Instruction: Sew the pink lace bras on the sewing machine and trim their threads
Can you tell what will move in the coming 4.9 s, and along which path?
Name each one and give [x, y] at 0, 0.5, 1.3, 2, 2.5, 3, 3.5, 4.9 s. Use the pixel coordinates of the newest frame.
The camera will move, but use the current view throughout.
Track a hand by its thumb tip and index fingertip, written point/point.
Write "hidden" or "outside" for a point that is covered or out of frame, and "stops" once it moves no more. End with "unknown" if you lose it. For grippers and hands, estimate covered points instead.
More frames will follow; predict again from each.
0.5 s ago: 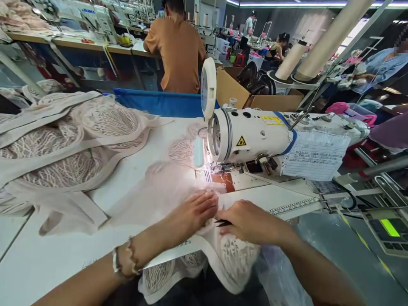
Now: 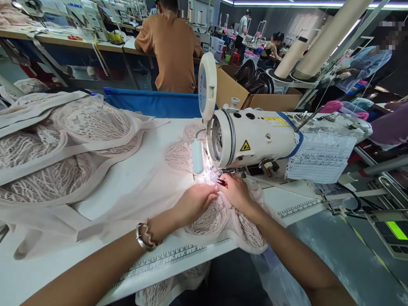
pink lace bra: [223, 217] [226, 223] [225, 222] [229, 224] [218, 213] [217, 216] [218, 213] [214, 201]
black thread snips: [222, 182] [220, 190] [217, 193] [223, 193] [215, 186] [230, 212] [225, 195] [233, 199]
left hand: [214, 196]/[218, 196] [218, 202]/[215, 186] [217, 199]/[214, 183] [211, 208]/[218, 196] [201, 191]/[211, 194] [211, 205]/[213, 198] [211, 200]/[214, 199] [213, 200]/[211, 189]
right hand: [219, 182]/[220, 182] [219, 185]/[218, 188] [219, 186]/[212, 180] [224, 189]/[215, 184] [219, 182]/[214, 185] [224, 201]/[228, 210] [228, 195]/[214, 180] [233, 192]/[224, 189]

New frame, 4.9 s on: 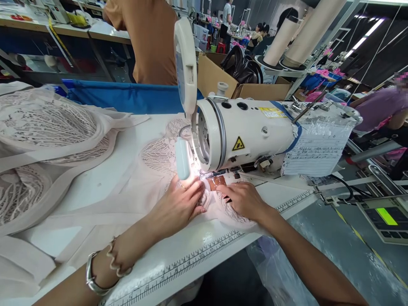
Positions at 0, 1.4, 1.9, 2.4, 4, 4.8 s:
pink lace bra: [207, 204] [202, 190] [198, 186] [208, 188] stops
pink lace bra: [161, 153] [161, 153] hidden hidden [180, 300] hidden
black thread snips: [228, 200] [221, 191] [222, 209] [165, 217] outside [248, 270]
left hand: [206, 205]/[203, 192] [199, 190]/[203, 182] unknown
right hand: [227, 193]/[217, 190] [225, 181]/[207, 181] [225, 199]/[216, 200] [158, 200]/[161, 231] outside [243, 292]/[250, 285]

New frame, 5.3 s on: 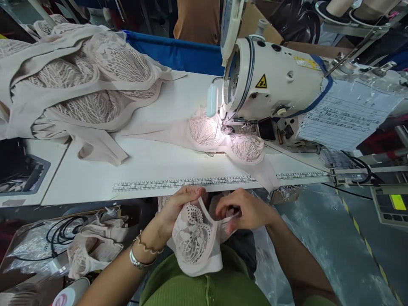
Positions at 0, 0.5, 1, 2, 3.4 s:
pink lace bra: [199, 236] [222, 215] [219, 222] [209, 212] [210, 212]
black thread snips: [231, 212] [243, 224] [260, 217] [265, 206] [236, 211]
left hand: [204, 187]/[191, 202] [225, 223]/[228, 215] [200, 206]/[197, 210] [194, 208]/[194, 199] [226, 210]/[222, 210]
right hand: [231, 231]/[223, 222] [224, 220]/[226, 228] [246, 223]/[245, 229] [242, 207]/[246, 214] [222, 210]/[226, 206]

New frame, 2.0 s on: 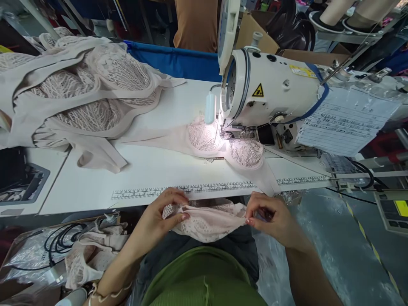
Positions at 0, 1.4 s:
black thread snips: [265, 214] [235, 219]
left hand: [192, 216]/[192, 207] [225, 218]/[221, 218]
right hand: [241, 215]/[245, 222] [220, 218]/[224, 214]

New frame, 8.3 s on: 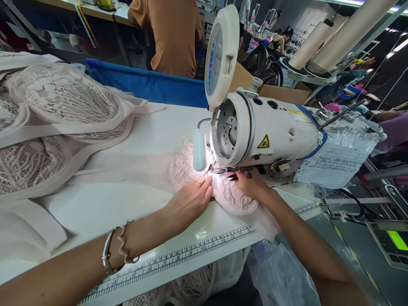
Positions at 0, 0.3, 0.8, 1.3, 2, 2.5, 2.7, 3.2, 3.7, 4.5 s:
pink lace bra: [214, 183] [213, 185] [215, 187] [217, 188] [211, 192] [208, 191] [207, 195] [199, 197] [195, 192] [189, 183]
black thread snips: [233, 178] [229, 186] [226, 188] [228, 178] [223, 189] [222, 188] [226, 184] [226, 195] stops
left hand: [199, 192]/[207, 189] [197, 190]/[209, 182] [192, 175]/[206, 179] [214, 197]/[210, 186] [201, 185]/[213, 179] [198, 180]/[209, 179] [208, 196]/[213, 194] [211, 194]/[216, 191] [200, 184]/[205, 190] [203, 182]/[206, 182]
right hand: [234, 176]/[225, 170] [232, 181]/[212, 177] [231, 184]/[214, 178] [225, 180]/[223, 180] [226, 185]/[211, 177] [225, 184]/[211, 179] [227, 185]/[214, 179] [226, 183]/[214, 185] [222, 185]/[212, 185] [226, 182]/[213, 183]

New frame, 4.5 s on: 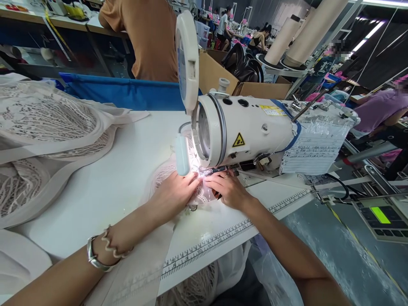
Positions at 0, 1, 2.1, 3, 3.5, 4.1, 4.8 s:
pink lace bra: [178, 189] [172, 181] [163, 168] [163, 152] stops
pink lace bra: hidden hidden hidden hidden [160, 283] [188, 242] [179, 233]
black thread snips: [218, 196] [222, 198] [220, 192] [224, 211] [214, 292] [207, 237] [190, 241]
left hand: [194, 185]/[198, 185] [192, 193]/[206, 188] [183, 172]/[184, 167] unknown
right hand: [217, 183]/[205, 185] [214, 187]/[209, 192] [224, 189]/[216, 190] [226, 205]/[219, 207] outside [190, 233]/[202, 248] [189, 239]/[183, 241]

